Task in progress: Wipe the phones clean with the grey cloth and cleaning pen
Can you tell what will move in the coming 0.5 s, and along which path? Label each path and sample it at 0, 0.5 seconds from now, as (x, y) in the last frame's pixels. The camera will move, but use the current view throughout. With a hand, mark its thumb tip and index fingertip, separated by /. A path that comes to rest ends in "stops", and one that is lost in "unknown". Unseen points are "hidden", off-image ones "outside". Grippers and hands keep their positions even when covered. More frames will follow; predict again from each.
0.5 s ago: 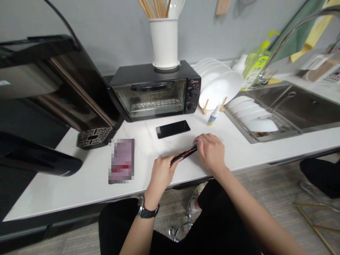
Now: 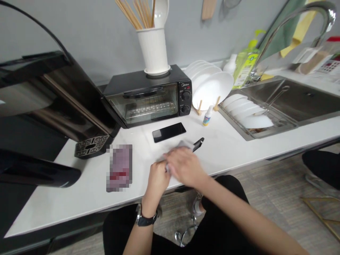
dark grey smartphone: (190, 151) (180, 151)
right hand: (171, 158)/(168, 154) (179, 155)/(172, 146)

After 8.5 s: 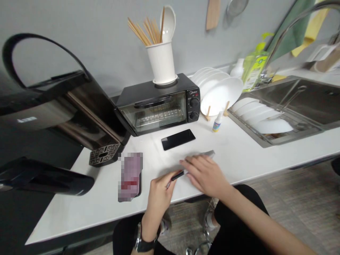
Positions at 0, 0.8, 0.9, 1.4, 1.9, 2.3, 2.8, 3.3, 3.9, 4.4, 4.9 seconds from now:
dark grey smartphone: (187, 171) (199, 164) (197, 163) (195, 168) (198, 166) (200, 166) (197, 167) (198, 166) stops
grey cloth: (202, 155) (187, 164) (192, 166) (199, 155) (191, 172) (190, 159) (208, 157) (189, 171) (210, 158) (200, 169) (188, 159)
right hand: (185, 174)/(180, 163) (172, 182)/(165, 169) (192, 179)/(180, 169) (205, 157)/(200, 151) (201, 190)/(192, 175) (185, 174)/(184, 160) (212, 174)/(207, 157) (180, 191)/(175, 172) (193, 167)/(190, 153) (207, 190)/(193, 175) (190, 172)/(183, 161)

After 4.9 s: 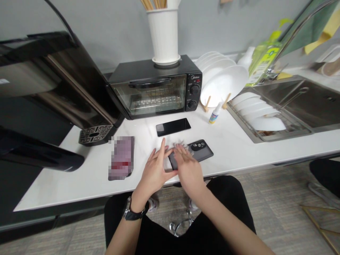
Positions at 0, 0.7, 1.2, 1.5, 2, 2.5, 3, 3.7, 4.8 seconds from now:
grey cloth: (181, 147) (204, 144) (173, 159) (195, 161) (174, 149) (176, 163) (193, 140) (205, 144) (172, 167)
left hand: (176, 170)/(164, 139) (179, 170)/(168, 139) (168, 165)/(165, 139) (178, 170)/(168, 139) (170, 167)/(167, 140) (176, 170)/(172, 141) (177, 169)/(171, 141) (177, 170)/(173, 143) (178, 172)/(177, 143)
right hand: (182, 160)/(176, 148) (207, 153)/(202, 141) (171, 178)/(164, 163) (195, 173)/(192, 159) (173, 165)/(170, 150) (183, 180)/(178, 167) (178, 163)/(187, 144) (200, 163)/(203, 145) (170, 188)/(169, 169)

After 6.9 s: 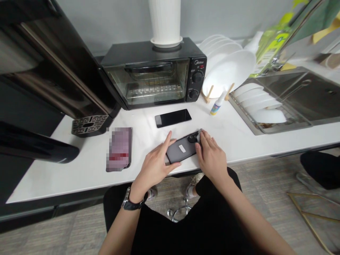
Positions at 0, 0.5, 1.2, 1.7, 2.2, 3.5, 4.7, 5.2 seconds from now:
grey cloth: (200, 136) (193, 130) (181, 152) (198, 137) (170, 148) (194, 135) (203, 132) (176, 152)
left hand: (178, 163)/(171, 131) (178, 163)/(169, 131) (175, 163)/(162, 129) (179, 164)/(165, 129) (169, 161)/(164, 131) (178, 163)/(170, 131) (179, 163)/(170, 131) (171, 162)/(165, 131)
right hand: (198, 144)/(199, 131) (187, 145)/(179, 135) (184, 168)/(172, 154) (197, 149)/(195, 131) (171, 165)/(162, 155) (195, 148)/(188, 137) (199, 138)/(194, 131) (178, 172)/(168, 161)

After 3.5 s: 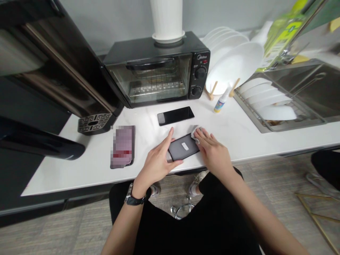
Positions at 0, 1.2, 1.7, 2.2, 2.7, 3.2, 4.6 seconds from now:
grey cloth: (196, 133) (206, 130) (177, 150) (199, 132) (174, 144) (201, 130) (178, 132)
left hand: (180, 161)/(172, 129) (181, 161)/(172, 129) (173, 160)/(167, 128) (181, 161)/(170, 127) (171, 159)/(165, 128) (180, 160)/(167, 125) (175, 157)/(167, 128)
right hand: (197, 146)/(190, 135) (201, 136)/(197, 129) (180, 170)/(170, 159) (196, 143)/(198, 128) (172, 163)/(165, 150) (187, 152)/(199, 128) (171, 154)/(172, 139)

